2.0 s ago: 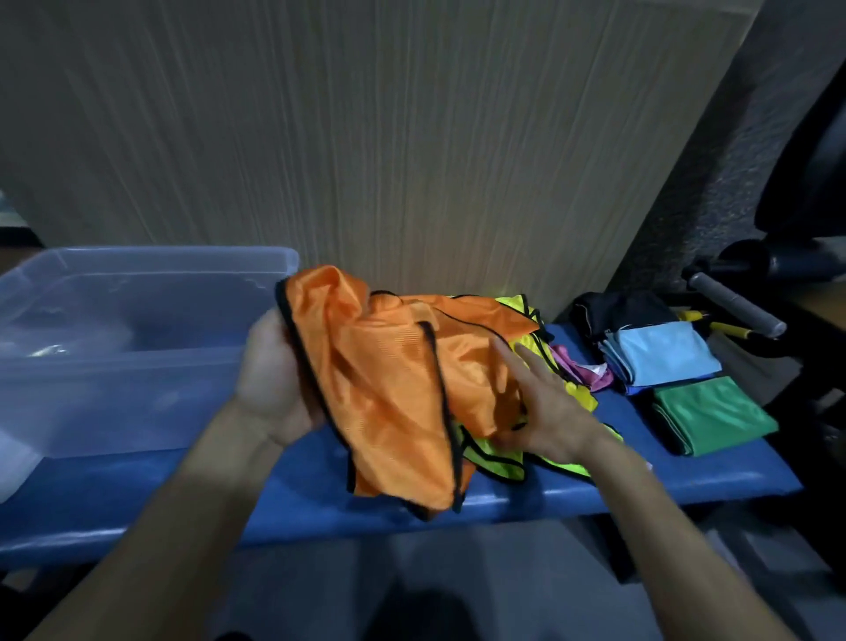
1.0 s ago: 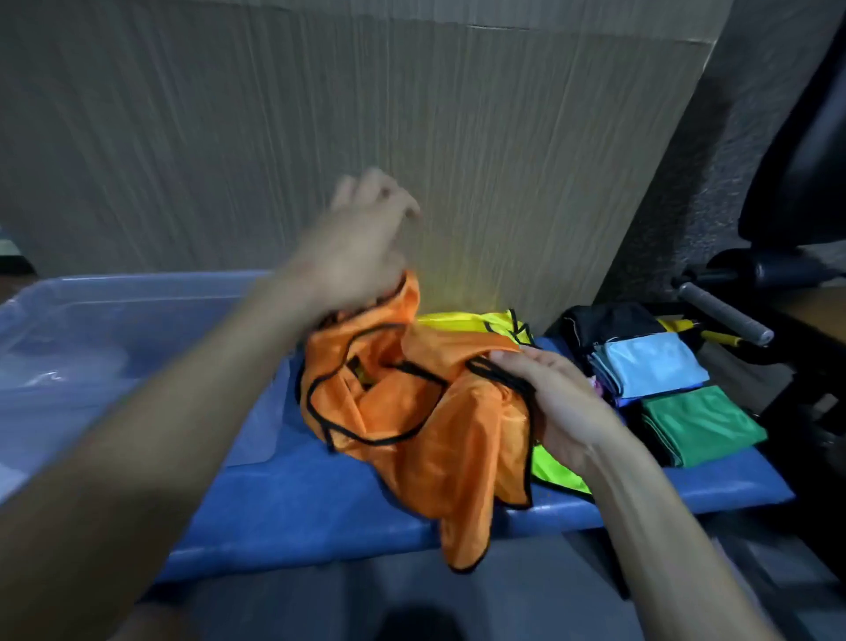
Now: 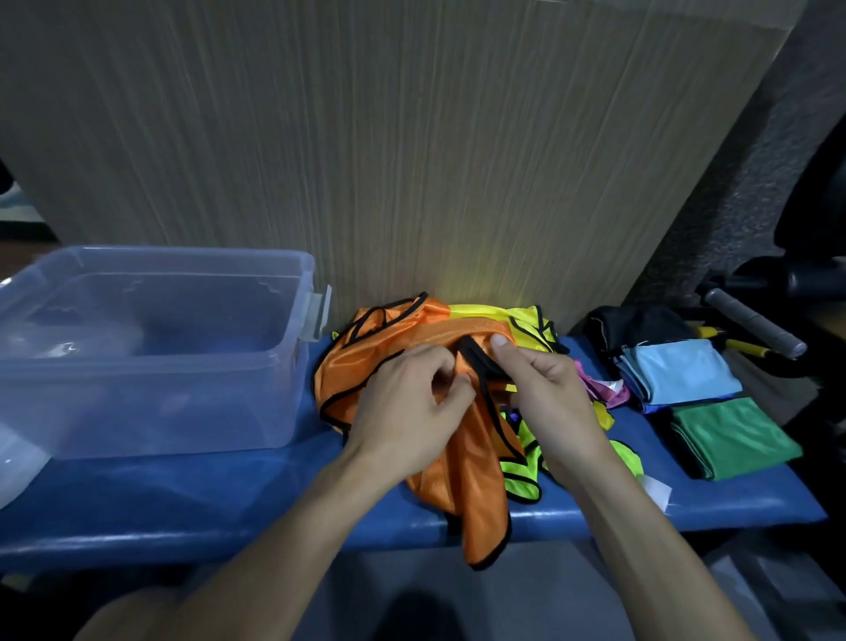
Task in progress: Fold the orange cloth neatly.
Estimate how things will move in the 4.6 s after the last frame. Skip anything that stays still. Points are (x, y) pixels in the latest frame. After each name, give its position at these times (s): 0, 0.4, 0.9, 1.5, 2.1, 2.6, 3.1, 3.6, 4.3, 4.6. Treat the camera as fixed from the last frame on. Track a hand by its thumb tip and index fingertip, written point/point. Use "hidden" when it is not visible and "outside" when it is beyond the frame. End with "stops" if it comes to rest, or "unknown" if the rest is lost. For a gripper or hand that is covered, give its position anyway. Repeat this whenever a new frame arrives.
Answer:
orange vest with black trim: (456, 430) (438, 402) (419, 397) (413, 406) (427, 424) (444, 431) (453, 444) (451, 384) (411, 338) (496, 364)
left hand: (469, 372)/(451, 393) (392, 334)/(399, 345) (364, 316)/(367, 337) (372, 311)/(377, 335) (405, 350)/(396, 291) (448, 364)/(458, 347) (473, 383)/(464, 386) (465, 250)/(473, 268) unknown
right hand: (495, 326)/(485, 373) (529, 322)/(522, 337) (525, 320)/(509, 316) (474, 361)/(481, 403) (452, 383)/(461, 387) (489, 373)/(496, 353) (494, 370)/(501, 329) (514, 351)/(572, 314) (575, 276)/(631, 340) outside

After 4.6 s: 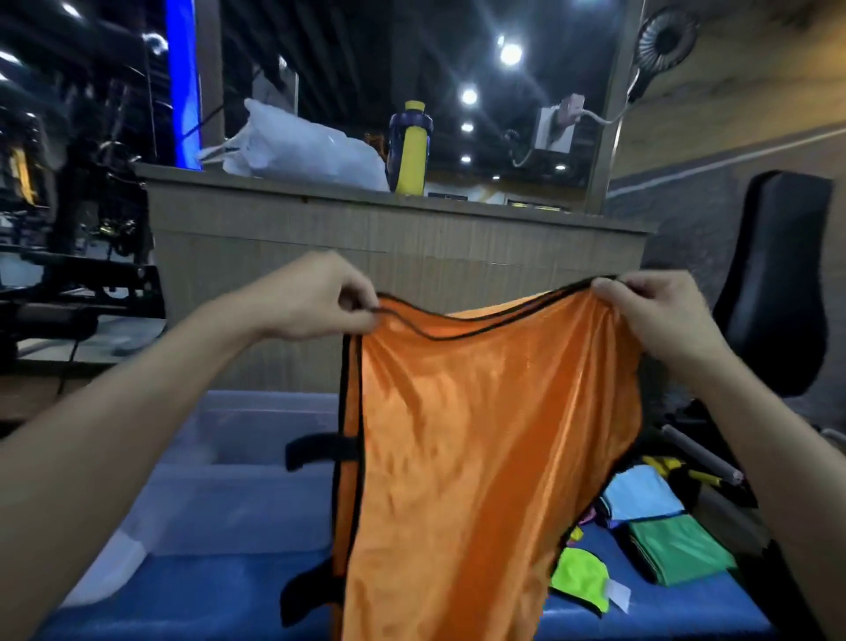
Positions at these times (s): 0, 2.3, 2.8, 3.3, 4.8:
orange vest with black trim: (469, 456) (406, 510) (423, 533) (442, 557) (432, 590)
left hand: (377, 325)/(374, 325) (301, 341)/(312, 340) unknown
right hand: (594, 277)/(622, 317) (572, 409)/(558, 398) unknown

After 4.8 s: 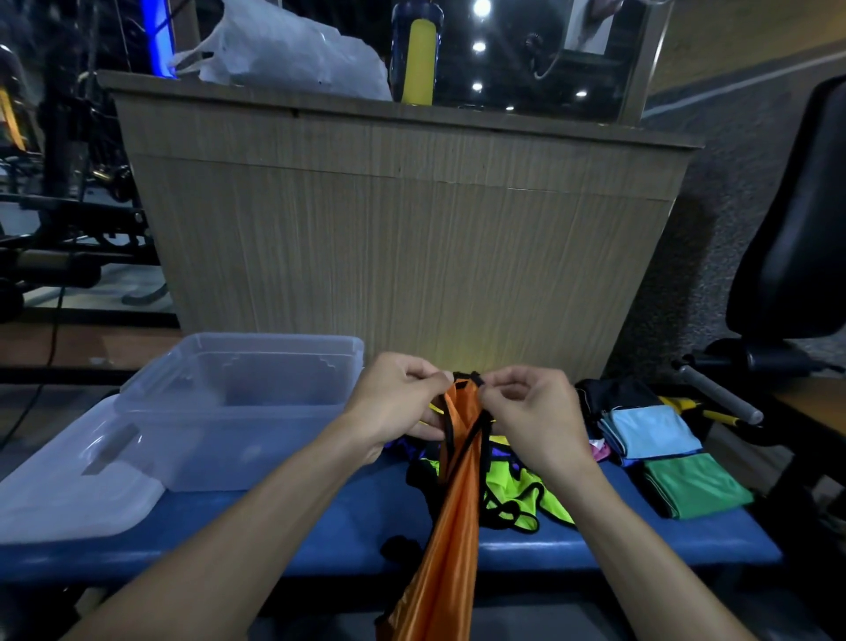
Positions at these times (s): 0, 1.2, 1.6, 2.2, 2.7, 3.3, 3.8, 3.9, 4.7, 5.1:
orange vest with black trim: (449, 529) (549, 488) (507, 484) (464, 496) (494, 467) (437, 464) (502, 463) (523, 476) (591, 484) (591, 384)
left hand: (452, 375)/(452, 392) (513, 520)/(503, 492) (447, 472)/(450, 430) (426, 429)/(406, 391) (414, 387)/(410, 376) (426, 269)/(437, 280) (433, 306)/(435, 296) (435, 294)/(422, 289) (589, 323)/(609, 320) (461, 301)/(476, 309)
right hand: (481, 391)/(476, 388) (549, 315)/(546, 311) (540, 312)/(533, 306) (550, 370)/(533, 369) (545, 300)/(525, 293) (524, 327)/(502, 318) (588, 305)/(570, 295) (589, 310)/(572, 299) unknown

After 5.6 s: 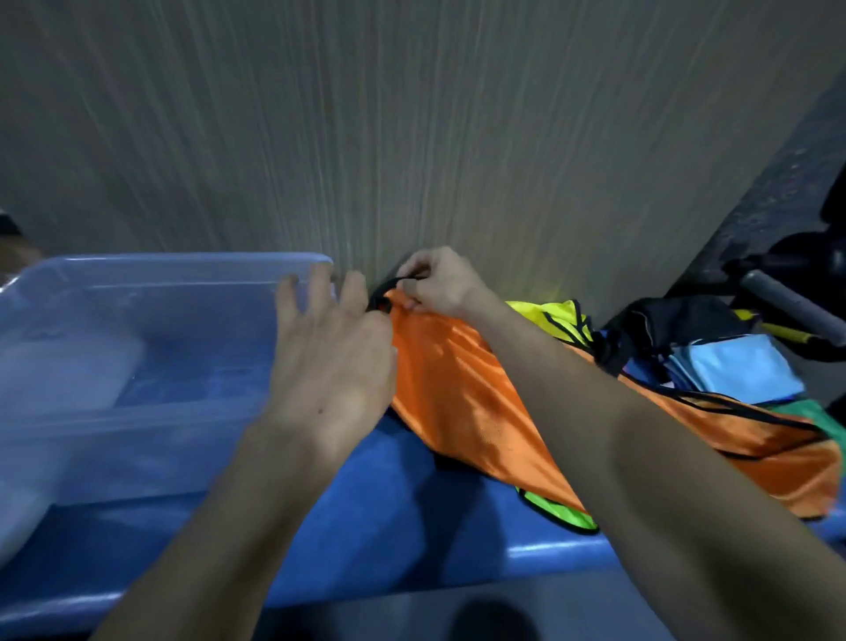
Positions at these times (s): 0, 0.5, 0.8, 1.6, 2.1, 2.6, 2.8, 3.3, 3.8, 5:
orange vest with black trim: (535, 416) (559, 426) (564, 427) (546, 424) (564, 418) (548, 418) (552, 419) (559, 418) (564, 420) (571, 427)
left hand: (395, 339)/(378, 341) (483, 419)/(471, 372) (583, 450)/(577, 428) (723, 393)/(714, 401) (758, 402)/(738, 411) (812, 413)/(812, 401) (812, 403)/(810, 381) (804, 390)/(799, 396) (803, 398)/(822, 379) (637, 358)/(605, 337)
right hand: (401, 296)/(399, 290) (710, 365)/(707, 360) (821, 454)/(826, 442) (829, 413)/(834, 454) outside/(845, 434) (806, 419)/(810, 431) (801, 419)/(800, 419) (812, 427)/(796, 409) (826, 428)/(809, 438) (834, 416)/(816, 438)

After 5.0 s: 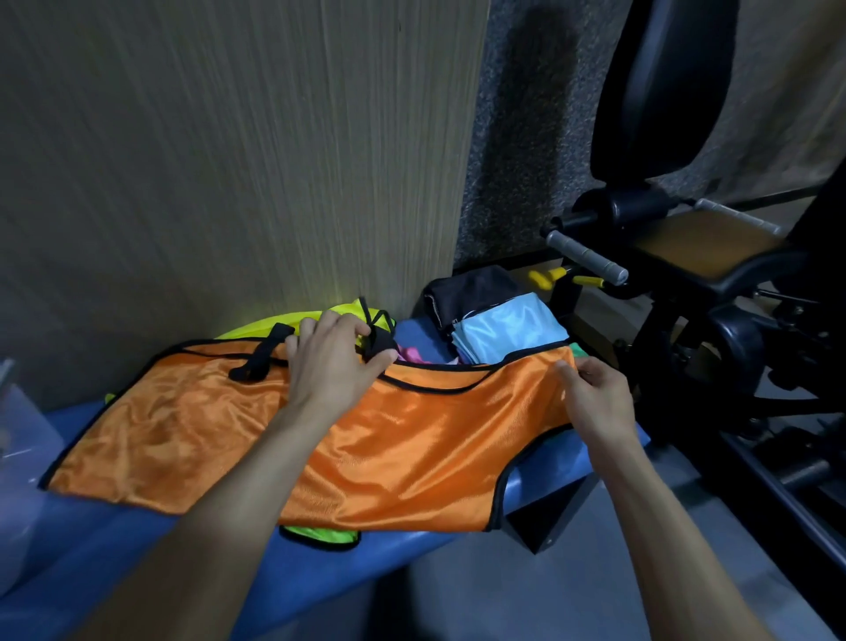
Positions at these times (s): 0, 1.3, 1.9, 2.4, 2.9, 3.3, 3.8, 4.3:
orange vest with black trim: (337, 436) (327, 436) (327, 439) (332, 435) (213, 429) (238, 435) (254, 423) (250, 421)
left hand: (395, 347)/(367, 332) (277, 380)/(277, 349) (358, 409)/(370, 369) (402, 405)/(409, 353) (164, 353)/(182, 347) (78, 323)/(164, 345) (136, 338)/(152, 355) (121, 323)/(136, 339)
right hand: (560, 359)/(556, 383) (552, 349)/(558, 379) (557, 342)/(554, 373) (570, 323)/(565, 349) (199, 246)/(222, 271) (161, 328)/(163, 336) (322, 361)/(325, 347) (321, 343)/(327, 342)

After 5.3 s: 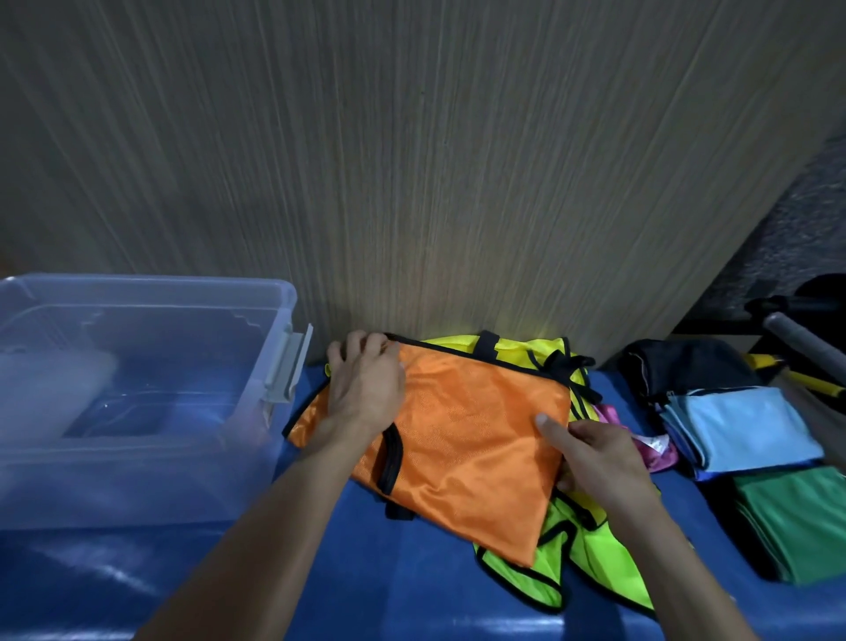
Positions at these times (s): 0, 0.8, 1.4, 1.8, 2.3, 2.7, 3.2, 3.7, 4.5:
orange vest with black trim: (456, 443) (449, 433) (442, 427) (453, 471) (496, 547) (485, 557) (390, 576) (394, 546) (393, 549)
left hand: (401, 357)/(396, 344) (450, 467)/(466, 422) (442, 526)/(433, 473) (465, 560)/(450, 543) (514, 546)/(499, 461) (501, 581)/(507, 478) (353, 462)/(367, 484) (346, 448)/(358, 471) outside
right hand: (538, 415)/(551, 449) (526, 401)/(537, 436) (520, 420)/(522, 428) (549, 469)/(552, 453) (590, 534)/(573, 493) (564, 514)/(544, 471) (347, 536)/(376, 434) outside/(346, 629) outside

